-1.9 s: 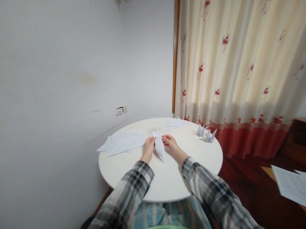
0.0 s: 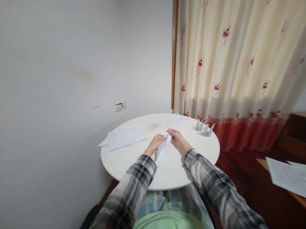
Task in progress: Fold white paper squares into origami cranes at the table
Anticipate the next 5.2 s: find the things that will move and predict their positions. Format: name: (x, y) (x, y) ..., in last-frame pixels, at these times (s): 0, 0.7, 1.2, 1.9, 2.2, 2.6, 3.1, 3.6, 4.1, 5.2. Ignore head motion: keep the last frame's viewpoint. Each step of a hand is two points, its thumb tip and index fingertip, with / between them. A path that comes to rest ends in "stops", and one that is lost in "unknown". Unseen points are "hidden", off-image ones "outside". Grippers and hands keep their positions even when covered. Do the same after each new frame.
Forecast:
white origami paper: (163, 146) (163, 139) (163, 136) (164, 138) (164, 138) (165, 137) (166, 135) (166, 136) (164, 138) (162, 134)
left hand: (168, 138)/(164, 138) (164, 135)/(160, 137) (162, 132)/(163, 135) (165, 135)/(166, 134) (165, 135)/(166, 134) (166, 135)/(168, 135) (166, 135)/(169, 137) (162, 134)/(163, 133) (160, 133)/(160, 135) (156, 133)/(155, 127)

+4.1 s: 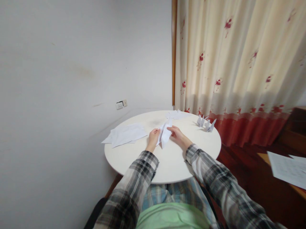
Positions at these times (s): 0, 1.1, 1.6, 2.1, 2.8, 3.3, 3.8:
left hand: (161, 129)/(161, 132) (157, 130)/(156, 124) (158, 134)/(160, 125) stops

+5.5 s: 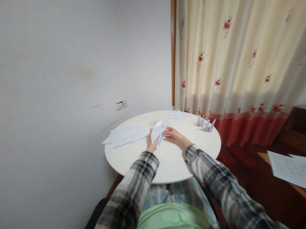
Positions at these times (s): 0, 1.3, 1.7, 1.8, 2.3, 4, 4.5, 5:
white origami paper: (158, 132) (168, 134) (169, 133) (169, 133) (169, 134) (168, 132) (168, 128) (170, 128)
left hand: (160, 132)/(157, 131) (161, 128)/(162, 127) (159, 129)/(162, 128) (159, 130)/(161, 128) (161, 131)/(162, 130) (158, 130)/(156, 132) (156, 130)/(154, 132) (161, 132)/(160, 131)
right hand: (164, 133)/(164, 129) (166, 130)/(164, 130) (171, 132)/(170, 130) (170, 132)/(168, 131) (168, 131)/(166, 129) (174, 128)/(177, 129) (178, 127)/(180, 128) (177, 124)/(178, 126)

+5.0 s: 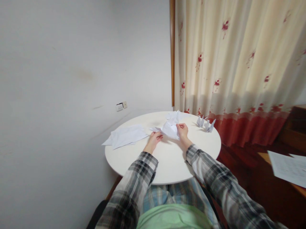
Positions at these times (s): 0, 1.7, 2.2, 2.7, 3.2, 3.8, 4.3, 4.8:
white origami paper: (169, 129) (165, 127) (165, 130) (166, 130) (165, 131) (165, 129) (162, 129) (160, 131)
left hand: (161, 133)/(159, 132) (155, 130)/(155, 131) (156, 130)/(156, 132) (159, 131)/(158, 130) (164, 133)/(160, 130) stops
right hand: (177, 124)/(178, 126) (174, 123)/(170, 127) unknown

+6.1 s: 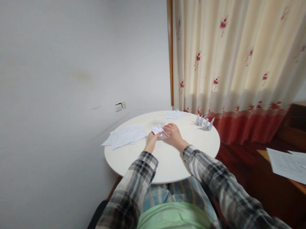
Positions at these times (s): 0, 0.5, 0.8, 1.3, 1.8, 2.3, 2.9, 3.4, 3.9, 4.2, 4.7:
white origami paper: (160, 130) (161, 130) (162, 129) (163, 129) (163, 130) (164, 133) (167, 133) stops
left hand: (163, 131)/(161, 129) (162, 132)/(159, 129) (159, 132)/(156, 128) (159, 132)/(156, 129) (158, 133)/(156, 130) (161, 134)/(158, 131) (158, 134)/(157, 131) (158, 133)/(156, 129) (166, 137)/(165, 138) (166, 138)/(167, 138) (166, 138)/(168, 138)
right hand: (163, 132)/(161, 129) (166, 128)/(165, 130) (172, 124)/(171, 123) (172, 126)/(173, 126) (174, 125)/(172, 122) (171, 129)/(169, 127) (166, 138)/(166, 135) (167, 138)/(167, 139) (168, 139)/(167, 140) (167, 137)/(166, 137) (168, 136)/(166, 135)

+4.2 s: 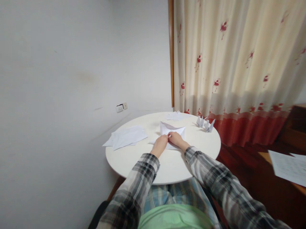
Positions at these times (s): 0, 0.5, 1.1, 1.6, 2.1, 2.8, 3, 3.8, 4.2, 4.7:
white origami paper: (170, 135) (170, 135) (169, 141) (170, 143) (171, 142) (133, 131) stops
left hand: (167, 139)/(168, 140) (167, 140)/(169, 139) (165, 138)/(166, 138) (162, 139)/(156, 135) (161, 137)/(162, 137) (137, 134)/(130, 133) (137, 134)/(130, 134) (139, 135)/(139, 133) stops
right hand: (168, 138)/(167, 138) (169, 137)/(167, 136) (167, 139)/(165, 138) (177, 134)/(180, 130) (180, 133)/(182, 131) (183, 131)/(187, 127) (189, 127)/(192, 122) (206, 124)/(210, 122) (205, 124)/(209, 123) (205, 124)/(205, 122)

